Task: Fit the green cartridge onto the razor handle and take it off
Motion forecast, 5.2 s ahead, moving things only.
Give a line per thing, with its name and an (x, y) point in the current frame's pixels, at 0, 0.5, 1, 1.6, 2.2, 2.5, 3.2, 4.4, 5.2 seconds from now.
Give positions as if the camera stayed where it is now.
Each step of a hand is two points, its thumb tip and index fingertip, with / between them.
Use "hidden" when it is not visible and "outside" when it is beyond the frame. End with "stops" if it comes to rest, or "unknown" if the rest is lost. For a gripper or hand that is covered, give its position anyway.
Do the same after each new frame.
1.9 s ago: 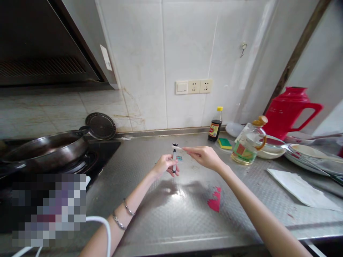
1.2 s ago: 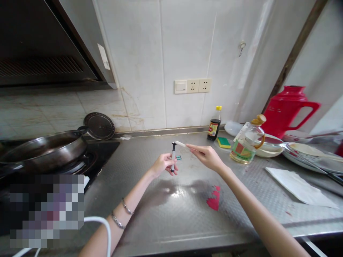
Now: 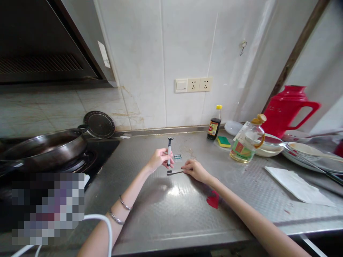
right hand: (184, 171)/(181, 169) (183, 162)/(180, 161) (179, 156)/(177, 158) (178, 158)/(177, 159) (180, 157)/(178, 159) (180, 157)/(178, 159) (179, 155)/(179, 156) (176, 153)/(173, 153) (178, 154)/(174, 153)

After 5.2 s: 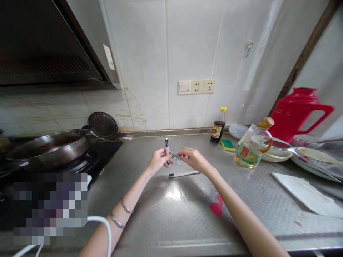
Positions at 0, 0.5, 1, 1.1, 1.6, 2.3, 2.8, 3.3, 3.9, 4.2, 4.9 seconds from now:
grey and black razor handle: (167, 151) (168, 151) (169, 151) (170, 151) (171, 153) (171, 152) (166, 149) (166, 149) (163, 148) (163, 152) (176, 161)
green razor cartridge: (175, 155) (175, 155) (176, 156) (176, 156) (178, 157) (176, 159) (172, 153) (172, 151) (180, 145) (179, 146) (177, 148)
left hand: (174, 155)/(171, 154) (174, 155)/(172, 153) (175, 156)/(172, 154) (175, 157)/(173, 155) (177, 158)/(176, 156) (176, 157)/(175, 155) (173, 153)/(170, 150) (173, 153)/(170, 150) (167, 148)/(166, 151) (165, 151)/(165, 154) (180, 163)/(179, 165)
right hand: (180, 157)/(177, 156) (180, 155)/(177, 155) (180, 156)/(178, 158) (180, 155)/(177, 157) (179, 153)/(179, 153) (177, 154)/(175, 154) (172, 159)/(172, 157) (176, 153)/(175, 152) (185, 146)/(183, 146) (183, 147)/(182, 147) (182, 149)/(179, 148)

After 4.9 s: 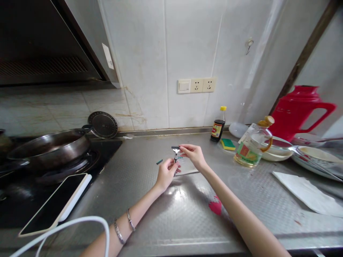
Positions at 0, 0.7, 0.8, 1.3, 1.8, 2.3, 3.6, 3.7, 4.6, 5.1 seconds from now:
green razor cartridge: (175, 147) (175, 148) (175, 148) (176, 149) (176, 149) (176, 149) (168, 149) (169, 151) stops
left hand: (179, 162)/(178, 164) (179, 162)/(178, 164) (179, 162)/(178, 164) (179, 162)/(179, 164) (180, 161)/(179, 165) (180, 161)/(178, 165) (157, 157)/(158, 156) (157, 159)/(156, 158) (158, 164)/(158, 164) (158, 163)/(158, 164)
right hand: (181, 148)/(179, 147) (180, 149)/(179, 148) (180, 149)/(179, 149) (181, 149)/(179, 149) (181, 150)/(180, 150) (181, 150)/(179, 150) (173, 166)/(175, 170) (173, 167)/(174, 169) (171, 161)/(178, 167) (191, 150)/(196, 158)

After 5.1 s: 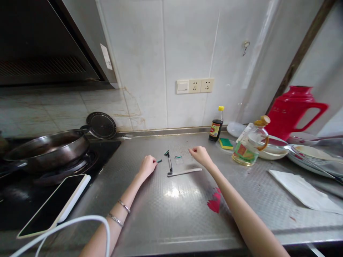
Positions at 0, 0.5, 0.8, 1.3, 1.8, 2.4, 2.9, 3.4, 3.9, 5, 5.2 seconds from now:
green razor cartridge: (159, 161) (163, 159) (175, 163) (177, 164) (178, 159) (173, 156) (175, 164) (180, 157) stops
left hand: (157, 163)/(157, 164) (161, 160)/(162, 161) (172, 164)/(173, 165) (176, 167)/(177, 167) (173, 161)/(174, 158) (175, 160)/(174, 165) (175, 168)/(173, 173) (173, 164)/(174, 163) (179, 163)/(177, 152) (178, 163)/(179, 154) (178, 163)/(179, 154)
right hand: (190, 150)/(194, 158) (186, 151)/(187, 156) (181, 155)/(180, 157) (179, 164)/(179, 167) (179, 159)/(179, 162) (176, 156)/(174, 156) (178, 161)/(178, 163) (184, 156)/(184, 158) stops

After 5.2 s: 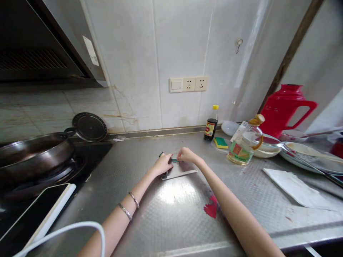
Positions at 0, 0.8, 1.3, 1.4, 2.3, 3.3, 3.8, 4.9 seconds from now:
grey and black razor handle: (166, 173) (166, 173) (166, 173) (166, 173) (157, 168) (191, 157) (206, 161) (216, 164)
green razor cartridge: (161, 154) (161, 154) (161, 154) (161, 154) (160, 155) (186, 145) (199, 150) (199, 150)
left hand: (173, 166)/(174, 156) (173, 166)/(174, 157) (166, 154)/(167, 152) (161, 154)/(162, 154) (149, 161)/(150, 164) (150, 163)/(152, 166) (170, 173)/(172, 176) (161, 166)/(163, 167)
right hand: (179, 160)/(178, 160) (178, 158)/(175, 158) (181, 158)/(177, 157) (180, 162)/(177, 163) (166, 168)/(165, 165) (191, 156)/(194, 161) (205, 160)/(209, 165) unknown

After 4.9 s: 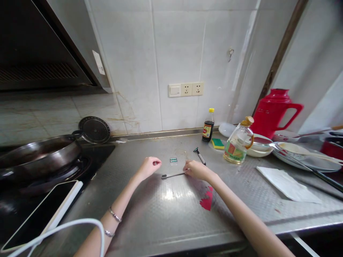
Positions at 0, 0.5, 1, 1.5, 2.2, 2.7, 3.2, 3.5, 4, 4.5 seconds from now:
white toothbrush with dark bristles: hidden (204, 151) (210, 156) (207, 156) stops
green razor cartridge: (173, 158) (173, 158) (174, 158) (173, 158) (186, 159) (212, 150) (211, 154) stops
clear plastic cartridge case: (173, 161) (173, 161) (174, 160) (173, 160) (186, 161) (213, 152) (212, 156) stops
left hand: (161, 164)/(162, 165) (166, 162)/(166, 155) (174, 165)/(175, 155) (174, 164)/(174, 155) (187, 169)/(186, 150) (174, 162)/(172, 150) (172, 162)/(170, 153) (170, 162)/(170, 154) (160, 163)/(159, 157) (156, 166)/(155, 160)

